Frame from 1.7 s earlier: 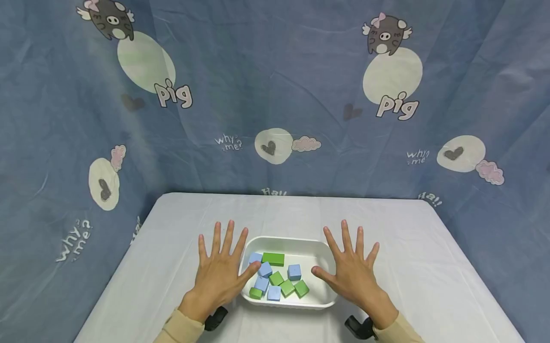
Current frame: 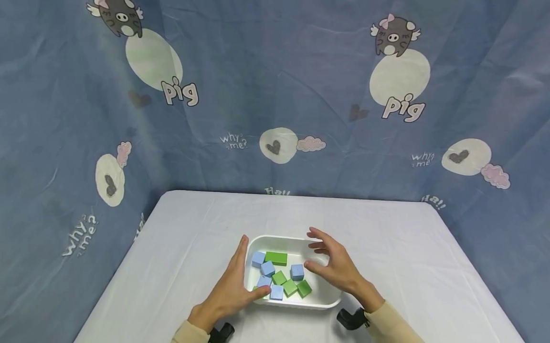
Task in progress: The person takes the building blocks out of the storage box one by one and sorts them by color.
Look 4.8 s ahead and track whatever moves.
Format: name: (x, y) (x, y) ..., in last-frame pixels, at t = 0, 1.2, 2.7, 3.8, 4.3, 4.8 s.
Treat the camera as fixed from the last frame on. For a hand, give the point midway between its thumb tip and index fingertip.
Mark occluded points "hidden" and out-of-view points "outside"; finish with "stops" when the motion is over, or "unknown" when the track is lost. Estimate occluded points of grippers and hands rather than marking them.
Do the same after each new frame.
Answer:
light blue cube block: (297, 272) (297, 265) (307, 252) (348, 238) (343, 246) (341, 249)
left hand: (251, 259) (262, 262) stops
right hand: (299, 245) (292, 259) (297, 253) (337, 240) (331, 248) (327, 250)

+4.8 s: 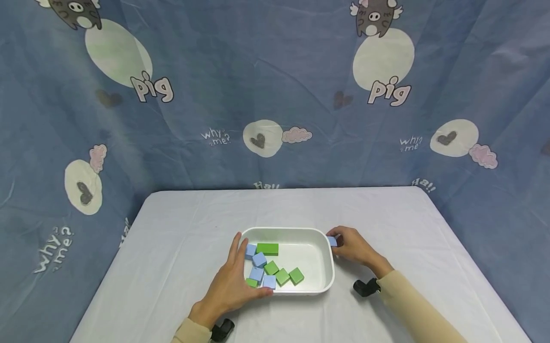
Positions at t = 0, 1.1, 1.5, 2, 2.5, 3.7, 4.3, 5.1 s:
right hand: (318, 243) (324, 229) (318, 224) (306, 221) (291, 219) (267, 229) (253, 244) (248, 253)

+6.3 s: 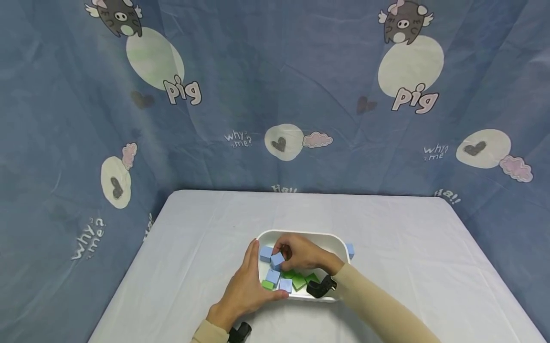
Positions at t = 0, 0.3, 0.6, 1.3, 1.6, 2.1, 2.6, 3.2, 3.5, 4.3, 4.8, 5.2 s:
light blue cube block: (278, 261) (279, 257) (284, 249) (305, 239) (315, 237) (337, 234) (353, 234) (364, 240) (367, 244) (365, 251) stops
right hand: (271, 260) (271, 257) (277, 247) (296, 238) (307, 237) (326, 235) (342, 234) (353, 240) (356, 244) (354, 251) (354, 251) (356, 241)

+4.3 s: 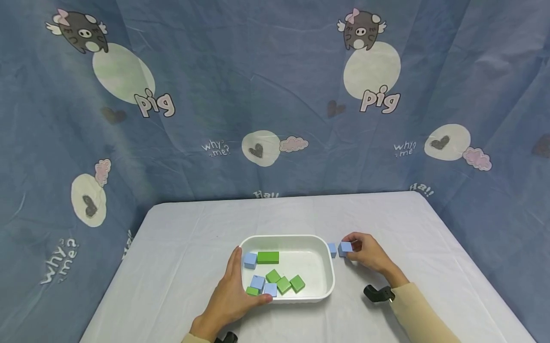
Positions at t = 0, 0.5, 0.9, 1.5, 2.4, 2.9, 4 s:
right hand: (336, 249) (336, 250) (337, 240) (330, 227) (303, 221) (284, 224) (253, 241)

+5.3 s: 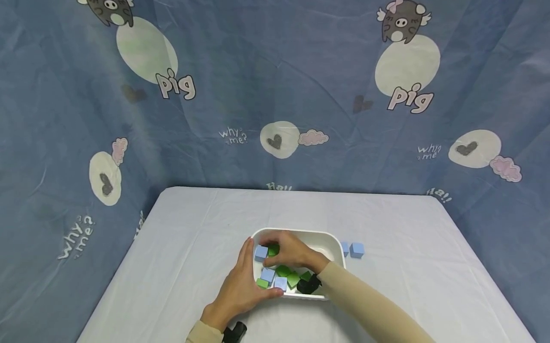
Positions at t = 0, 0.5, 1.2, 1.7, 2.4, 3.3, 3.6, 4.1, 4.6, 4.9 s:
light blue cube block: (261, 253) (262, 257) (267, 247) (280, 235) (303, 227) (348, 227) (362, 227) (377, 234) (379, 243) (377, 250)
right hand: (253, 254) (253, 256) (259, 248) (272, 236) (293, 228) (336, 227) (350, 228) (364, 234) (366, 243) (365, 249)

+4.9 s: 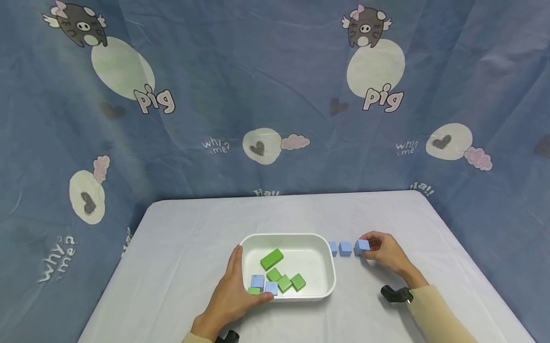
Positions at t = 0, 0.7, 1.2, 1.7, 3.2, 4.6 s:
right hand: (352, 247) (348, 243) (346, 228) (333, 224) (273, 240) (257, 274)

